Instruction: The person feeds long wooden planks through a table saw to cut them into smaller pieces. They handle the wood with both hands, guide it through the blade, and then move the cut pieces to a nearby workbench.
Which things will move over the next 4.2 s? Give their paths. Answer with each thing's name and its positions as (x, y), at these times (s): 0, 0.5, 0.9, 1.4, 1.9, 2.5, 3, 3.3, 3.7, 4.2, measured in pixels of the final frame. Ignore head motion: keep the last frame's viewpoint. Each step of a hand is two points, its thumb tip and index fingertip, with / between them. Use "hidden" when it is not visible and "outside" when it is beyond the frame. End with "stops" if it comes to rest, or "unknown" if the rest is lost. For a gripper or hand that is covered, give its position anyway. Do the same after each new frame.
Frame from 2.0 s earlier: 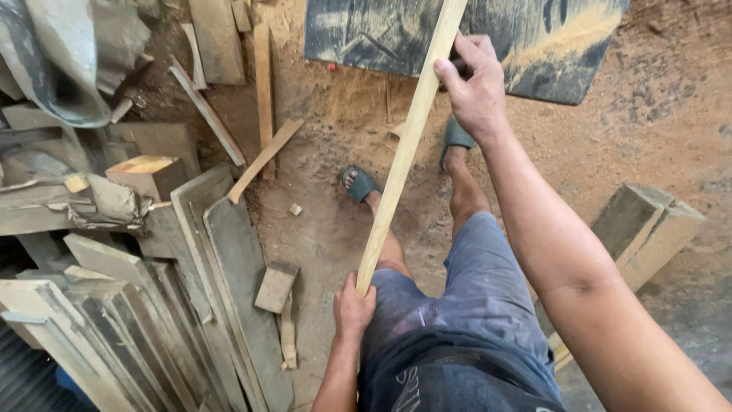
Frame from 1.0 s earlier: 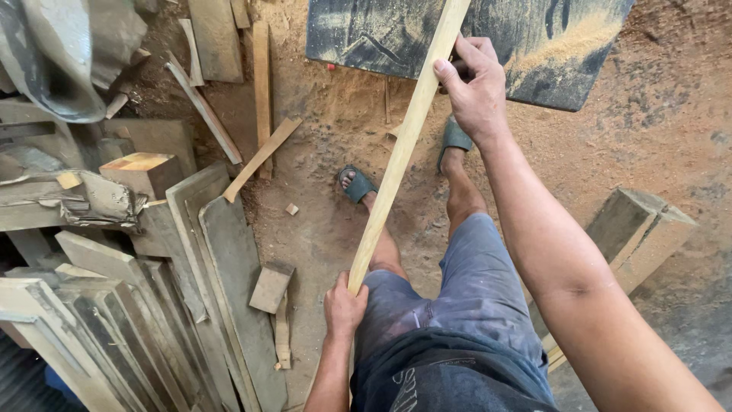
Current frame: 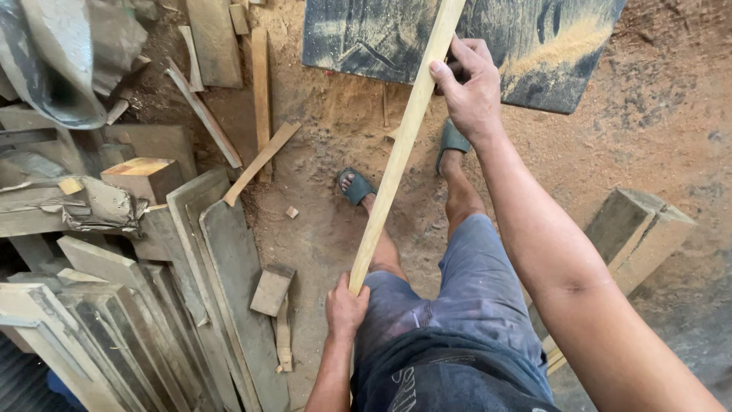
long pale wooden plank with notches: (397, 160) (397, 161) (404, 174) (404, 217) (404, 237) outside outside (698, 110) (547, 73) outside
left hand: (363, 283)/(353, 275) (365, 282)/(355, 275) (367, 295)/(355, 284) (331, 313)/(314, 314) (311, 326)/(298, 321) unknown
right hand: (431, 62)/(439, 30) (432, 60)/(441, 27) (433, 78)/(457, 54) (462, 150)/(461, 128) (467, 210)/(467, 178) (574, 356)/(616, 358) outside (651, 81)/(635, 87) outside (462, 110)/(484, 66)

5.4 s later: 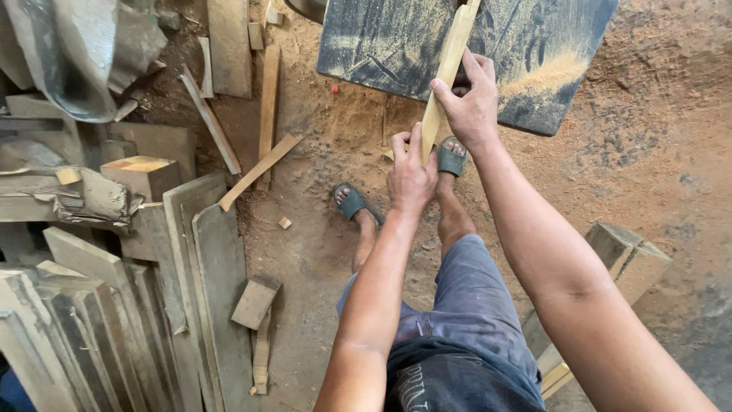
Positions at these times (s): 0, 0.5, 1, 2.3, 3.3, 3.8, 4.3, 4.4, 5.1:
long pale wooden plank with notches: (455, 44) (450, 43) (445, 52) (459, 35) (488, 63) (379, 254) (337, 288) (298, 318) outside
left hand: (437, 153)/(418, 123) (422, 152)/(406, 120) (421, 148)/(407, 116) (435, 142)/(421, 112) (425, 207)/(403, 173) (368, 299)/(347, 285) (296, 341)/(286, 329) (228, 382)/(222, 368) (466, 322)/(479, 282)
right hand: (434, 85)/(459, 42) (426, 80)/(452, 42) (426, 76)/(453, 36) (437, 71)/(465, 30) (442, 147)/(456, 121) (465, 190)/(456, 178) unknown

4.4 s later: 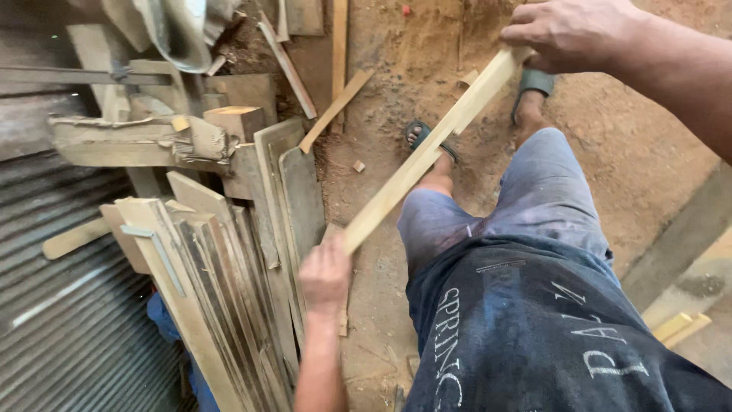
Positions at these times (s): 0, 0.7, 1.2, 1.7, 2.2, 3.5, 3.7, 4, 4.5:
long pale wooden plank with notches: (400, 183) outside (529, 75) (507, 60) (502, 46) (497, 131) (495, 208) (534, 309) outside
left hand: (337, 248)/(332, 234) (597, 156)/(626, 82) (449, 175)/(437, 173) (466, 186)/(454, 187) (472, 166)/(459, 169) (408, 236)/(393, 222) (415, 273)/(403, 257) (489, 304)/(482, 298) outside
right hand: (521, 72)/(507, 51) outside outside outside outside (563, 80)/(557, 67) (642, 122)/(618, 119) (652, 154)/(640, 147) (514, 341)/(503, 322)

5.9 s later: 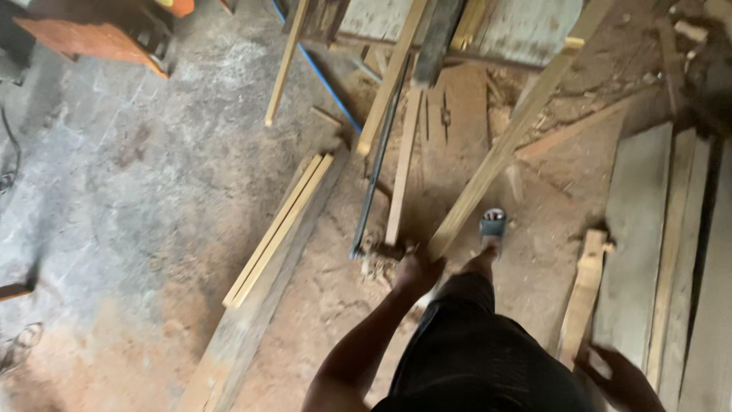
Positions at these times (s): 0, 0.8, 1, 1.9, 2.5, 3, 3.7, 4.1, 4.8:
long pale wooden plank with notches: (503, 149) outside outside stops
long pale wooden plank with pencil marks: (465, 23) (465, 23) (465, 23) (465, 23) (465, 23) (496, 25) (511, 8) outside (611, 63)
long yellowish wooden plank: (476, 23) (476, 23) (476, 23) outside outside (503, 13) stops
left hand: (445, 258)/(428, 244) (530, 16)/(507, 6) (518, 44)/(496, 30) (488, 11)/(470, 9) (501, 8)/(487, 5) (486, 25)/(469, 18) outside outside (440, 66)/(436, 69)
right hand: (575, 355)/(585, 340) (718, 111)/(714, 128) (727, 55)/(723, 74) outside (711, 1)/(713, 16) (701, 1)/(706, 14) (683, 2)/(685, 15) outside outside/(621, 13)

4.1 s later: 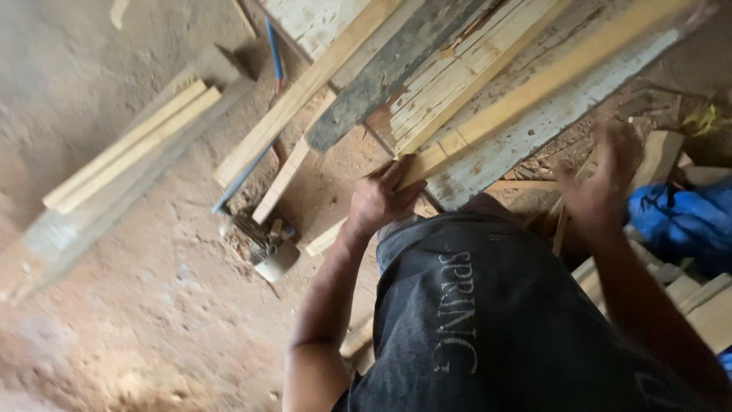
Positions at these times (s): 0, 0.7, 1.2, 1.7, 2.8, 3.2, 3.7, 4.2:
long pale wooden plank with notches: (503, 112) (503, 112) (503, 112) (503, 112) (503, 112) (503, 112) (446, 173) (418, 213)
long pale wooden plank with pencil marks: (549, 82) (512, 190) (524, 271) (508, 277) (487, 277) (491, 297) (522, 299) (546, 248)
left hand: (423, 186)/(412, 153) (312, 197)/(309, 192) (452, 276)/(435, 234) (452, 257)/(433, 238) (383, 246)/(376, 230) (361, 239)/(350, 217) (367, 275)/(355, 252) (297, 327)/(313, 301)
right hand: (553, 164)/(591, 137) (518, 217)/(513, 224) (538, 271)/(516, 277) (520, 308)/(514, 294) (475, 300)/(478, 274) (475, 304)/(478, 294) (527, 307)/(520, 323) (544, 286)/(531, 291)

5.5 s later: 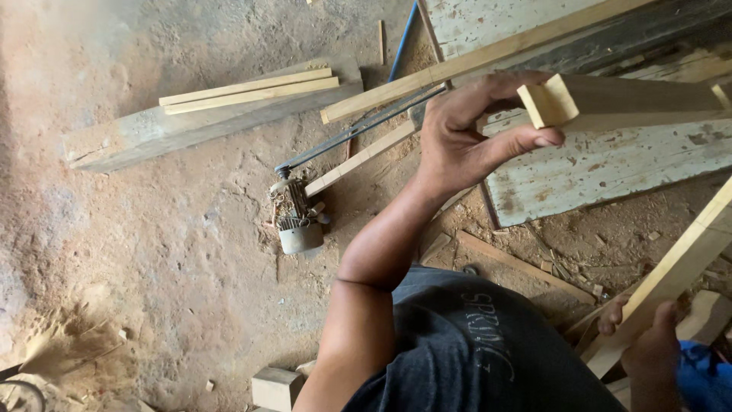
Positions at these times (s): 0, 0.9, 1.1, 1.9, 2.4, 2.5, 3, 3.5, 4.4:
long pale wooden plank with notches: (640, 101) (545, 184) (540, 180) (539, 184) (522, 182) (521, 179) (488, 165) (515, 158) (506, 171)
long pale wooden plank with pencil marks: (663, 284) (582, 286) (574, 278) (532, 265) (510, 253) (511, 251) (540, 222) (533, 265) (591, 237)
left hand: (546, 147)/(540, 87) (386, 237)/(384, 227) (377, 228)/(378, 220) (376, 228)/(377, 224) (377, 220)/(379, 216) (376, 217)/(379, 215) (369, 209)/(368, 201) (383, 212)/(382, 197) (376, 214)/(378, 216)
right hand: (681, 302)/(622, 308) (600, 284)/(565, 284) (577, 281)/(562, 290) (518, 272)/(537, 276) (498, 254)/(520, 249) (498, 254)/(520, 249) (511, 251)/(519, 256) (540, 261)/(540, 257) (543, 254)/(545, 254)

